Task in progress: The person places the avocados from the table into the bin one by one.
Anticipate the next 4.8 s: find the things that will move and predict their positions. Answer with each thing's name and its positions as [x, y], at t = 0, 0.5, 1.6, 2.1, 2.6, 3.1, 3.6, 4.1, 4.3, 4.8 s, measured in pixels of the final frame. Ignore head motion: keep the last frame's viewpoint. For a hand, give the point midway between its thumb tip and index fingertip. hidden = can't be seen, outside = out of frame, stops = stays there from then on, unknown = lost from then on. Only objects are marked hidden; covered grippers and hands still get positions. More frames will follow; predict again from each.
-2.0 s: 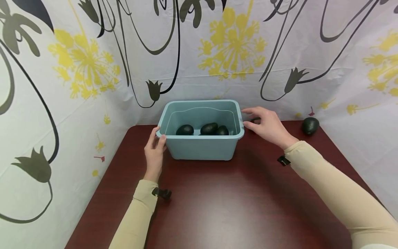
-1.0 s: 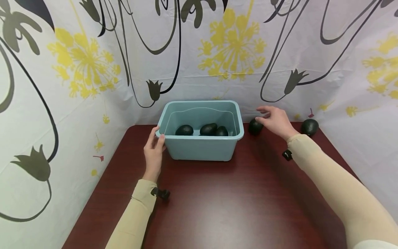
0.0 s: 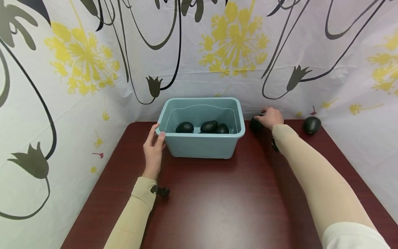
dark green avocado: [256, 123] [257, 123] [266, 123] [266, 122] [268, 120] [267, 116] [266, 115] [265, 114] [264, 113] [263, 110]
right hand: [262, 115] [259, 118] [267, 120] [267, 120] [270, 119] [269, 115] [268, 114] [267, 112] [266, 111] [265, 108]

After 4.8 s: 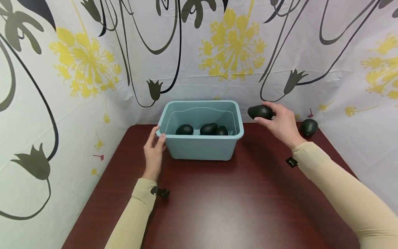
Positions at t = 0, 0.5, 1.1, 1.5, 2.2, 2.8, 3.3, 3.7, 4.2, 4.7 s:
dark green avocado: [261, 112] [258, 107] [251, 102] [246, 99] [229, 92] [214, 88] [207, 95] [203, 97] [203, 99] [202, 101]
right hand: [262, 111] [260, 106] [254, 101] [247, 97] [230, 90] [215, 86] [208, 94] [203, 95] [203, 98] [202, 100]

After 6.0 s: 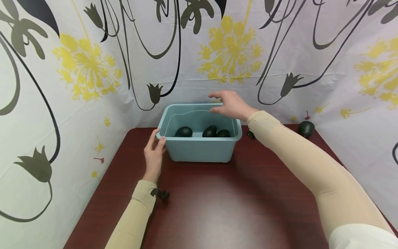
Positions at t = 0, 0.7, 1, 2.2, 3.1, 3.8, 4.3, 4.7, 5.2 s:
right hand: [212, 104] [230, 106] [242, 107] [272, 118] [292, 121] [306, 121] [306, 125] [304, 125] [303, 127]

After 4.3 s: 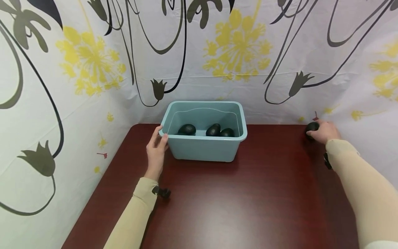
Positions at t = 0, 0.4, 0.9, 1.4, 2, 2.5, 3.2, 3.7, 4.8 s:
dark green avocado: [313, 130] [312, 129] [311, 130] [310, 132] [310, 134] [309, 134] [305, 134] [297, 133] [282, 130]
right hand: [315, 126] [313, 126] [312, 128] [309, 130] [311, 132] [309, 131] [304, 131] [297, 129] [282, 125]

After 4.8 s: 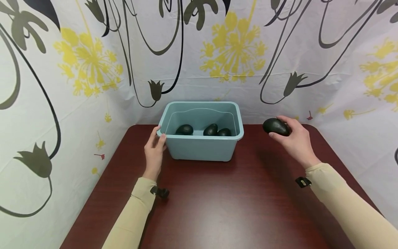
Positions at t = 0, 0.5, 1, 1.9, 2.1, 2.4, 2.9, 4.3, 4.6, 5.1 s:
dark green avocado: [276, 127] [274, 126] [269, 124] [260, 121] [256, 119] [252, 116] [249, 110] [223, 97] [217, 97] [211, 97]
right hand: [277, 124] [275, 123] [270, 122] [261, 119] [257, 117] [252, 115] [250, 109] [222, 95] [216, 95] [210, 96]

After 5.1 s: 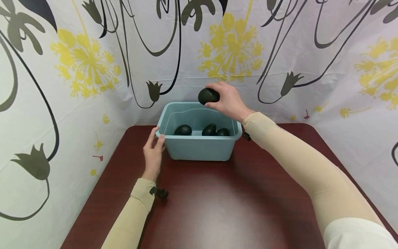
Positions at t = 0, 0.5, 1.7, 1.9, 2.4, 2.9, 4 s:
dark green avocado: [209, 97] [205, 100] [200, 107] [200, 107] [197, 131] stops
right hand: [209, 96] [204, 99] [200, 107] [201, 105] [205, 102] [207, 101] [224, 112]

